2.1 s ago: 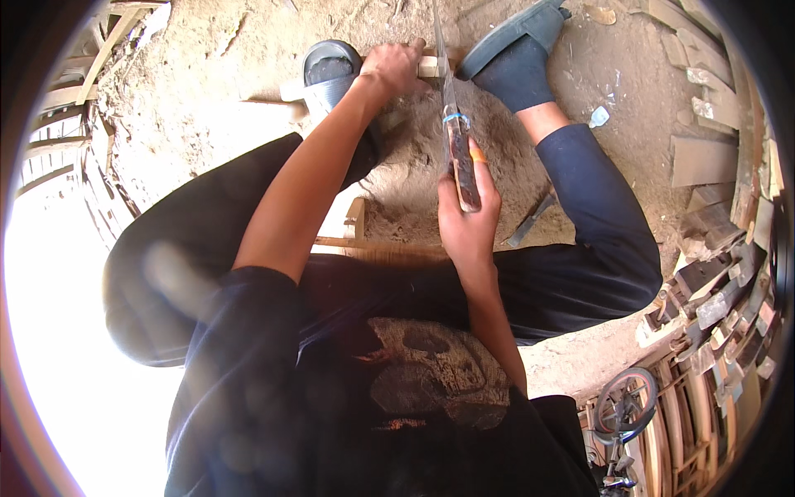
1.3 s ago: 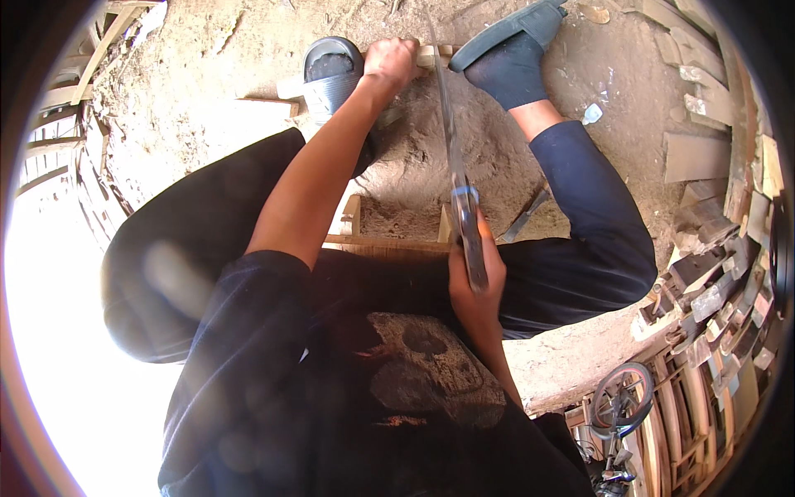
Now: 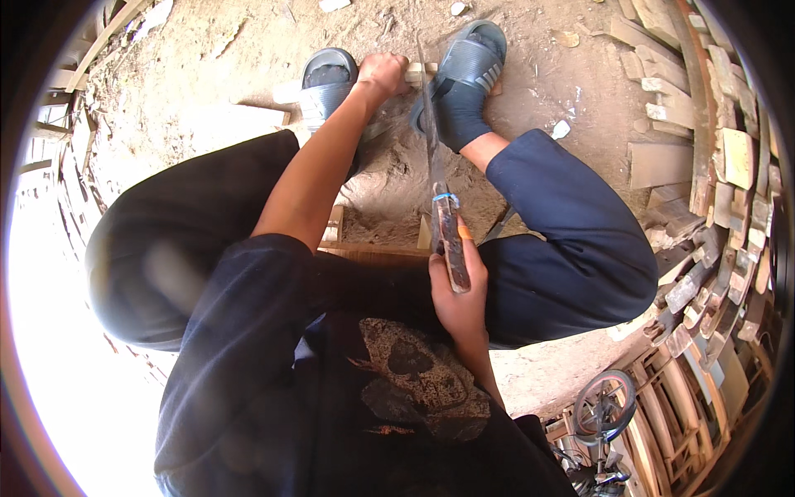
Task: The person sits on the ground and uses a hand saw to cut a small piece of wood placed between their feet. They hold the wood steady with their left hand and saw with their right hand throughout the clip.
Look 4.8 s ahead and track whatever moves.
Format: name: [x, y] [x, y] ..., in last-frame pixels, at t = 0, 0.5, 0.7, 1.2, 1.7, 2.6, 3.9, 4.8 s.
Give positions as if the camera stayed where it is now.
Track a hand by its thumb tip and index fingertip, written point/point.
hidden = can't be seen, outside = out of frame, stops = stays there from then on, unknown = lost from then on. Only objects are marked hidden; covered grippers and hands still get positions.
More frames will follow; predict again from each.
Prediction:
hand saw with wooden handle and blue band: [440, 181] [449, 204] [452, 191] [450, 178] [448, 191] [444, 184] [446, 205] [462, 231]
left hand: [404, 85]/[398, 72] [405, 88]/[395, 74] [408, 84]/[396, 70] [409, 88]/[396, 72] [412, 94]/[393, 73] [407, 86]/[396, 71] [409, 86]/[389, 67] [398, 85]/[379, 64]
right hand: [437, 264]/[457, 220] [453, 266]/[468, 224] [455, 267]/[471, 225] [453, 252]/[467, 213] [453, 263]/[470, 222] [446, 263]/[464, 218] [449, 282]/[464, 237] [454, 292]/[480, 242]

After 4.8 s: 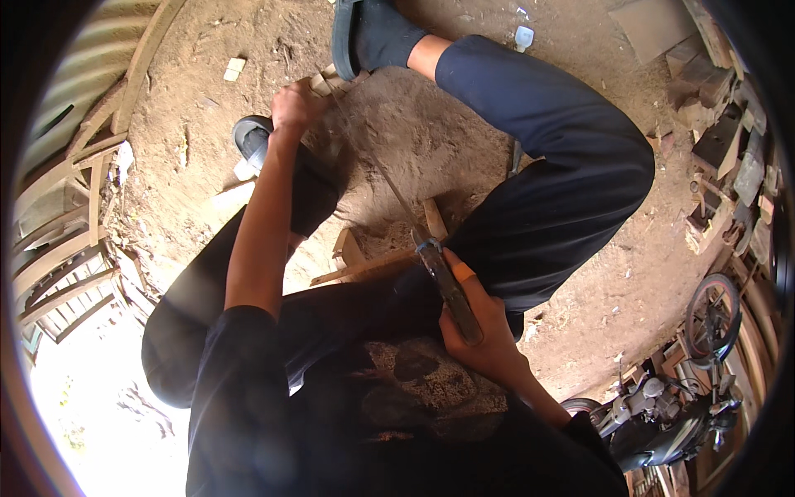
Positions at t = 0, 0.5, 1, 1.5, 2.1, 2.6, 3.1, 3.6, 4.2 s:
hand saw with wooden handle and blue band: [416, 229] [386, 176] [403, 221] [398, 188] [415, 216] [407, 177] [434, 213] [408, 183] [402, 177]
right hand: [435, 295]/[438, 234] [419, 266]/[417, 210] [434, 291]/[431, 237] [440, 276]/[432, 222] [454, 285]/[450, 226] [451, 246]/[440, 199] [471, 277]/[460, 227] [457, 269]/[446, 217] [454, 260]/[442, 207]

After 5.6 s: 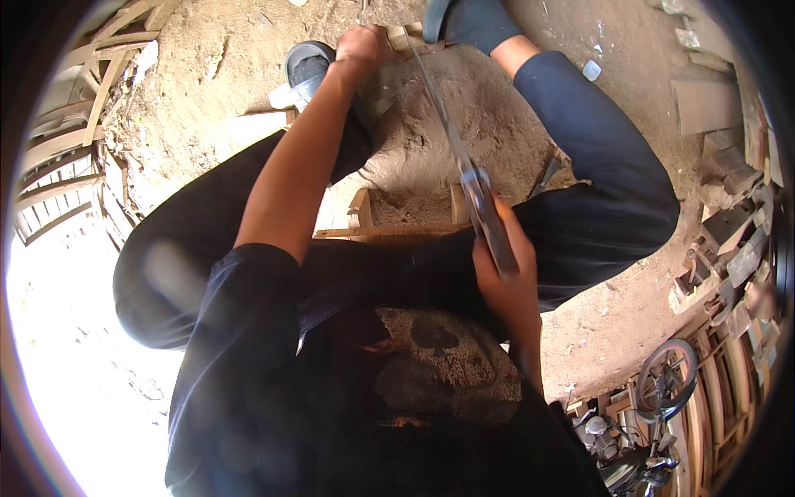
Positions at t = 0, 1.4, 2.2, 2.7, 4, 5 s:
hand saw with wooden handle and blue band: [466, 164] [461, 185] [460, 157] [455, 135] [456, 121] [450, 107]
right hand: [491, 257]/[494, 203] [485, 266]/[490, 213] [480, 248]/[488, 194] [471, 221]/[478, 170] [476, 203]/[485, 150] [462, 180]/[475, 142]

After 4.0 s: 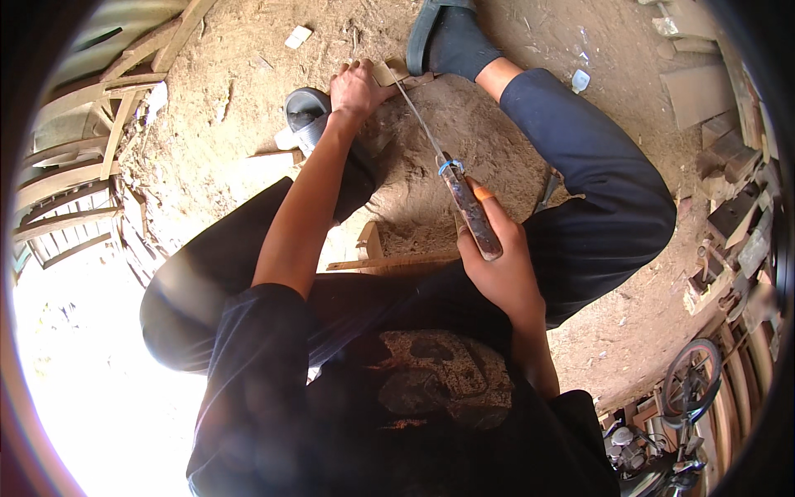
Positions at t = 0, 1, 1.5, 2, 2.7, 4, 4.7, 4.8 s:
hand saw with wooden handle and blue band: [441, 155] [436, 142] [438, 141] [429, 138] [446, 223] [439, 190] [444, 194] [446, 187]
left hand: [400, 92]/[368, 65] [401, 95]/[385, 68] [405, 89]/[377, 78] [401, 89]/[378, 76] [399, 91]/[375, 73] [404, 88]/[374, 70] [404, 89]/[371, 65] [405, 90]/[371, 64]
right hand: [467, 231]/[471, 180] [453, 211]/[462, 173] [456, 212]/[467, 173] [452, 209]/[460, 169] [460, 294]/[470, 245] [458, 285]/[484, 212] [471, 277]/[482, 219] [468, 267]/[477, 213]

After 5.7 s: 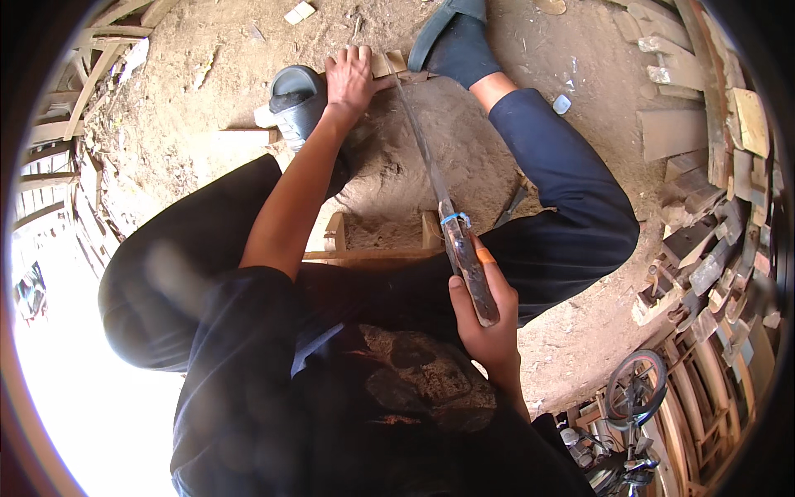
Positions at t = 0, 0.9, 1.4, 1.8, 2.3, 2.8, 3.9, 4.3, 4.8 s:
hand saw with wooden handle and blue band: [445, 201] [437, 219] [431, 193] [444, 193] [462, 220] [441, 172] [427, 180] [423, 158] [425, 150]
left hand: [394, 80]/[365, 53] [369, 53]/[362, 58] [360, 55]/[353, 60] [365, 55]/[355, 64] [368, 55]/[354, 57] [369, 54]/[355, 58] [377, 54]/[367, 62] [372, 48]/[364, 57] [373, 59]/[366, 70]
right hand: [457, 281]/[471, 237] [451, 293]/[467, 251] [440, 274]/[458, 226] [461, 276]/[473, 227] [477, 291]/[485, 245] [463, 260]/[469, 216] [428, 250]/[444, 212] [433, 227]/[447, 190] [433, 208]/[444, 172]

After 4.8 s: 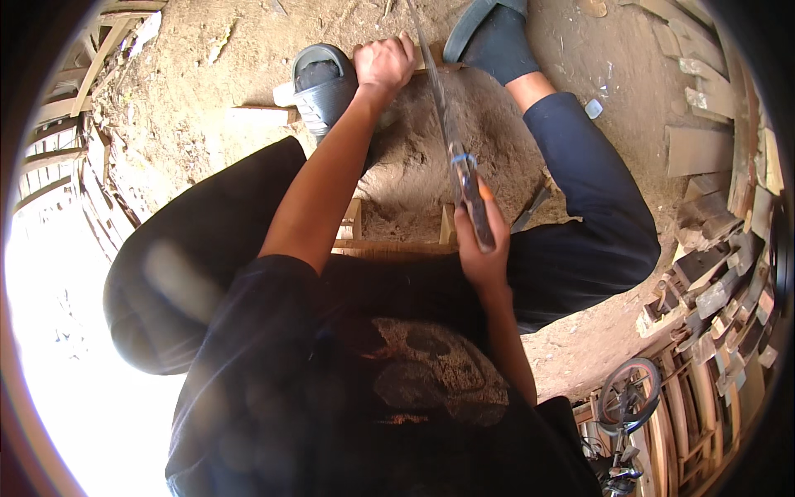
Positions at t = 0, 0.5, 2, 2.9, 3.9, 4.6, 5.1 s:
hand saw with wooden handle and blue band: [455, 144] [444, 120] [441, 101] [440, 131] [433, 148] [447, 163] [467, 210]
right hand: [459, 206]/[473, 170] [449, 191]/[461, 155] [445, 179]/[452, 140] [431, 190]/[452, 148] [426, 205]/[448, 160] [447, 213]/[458, 177] [476, 290]/[485, 244]

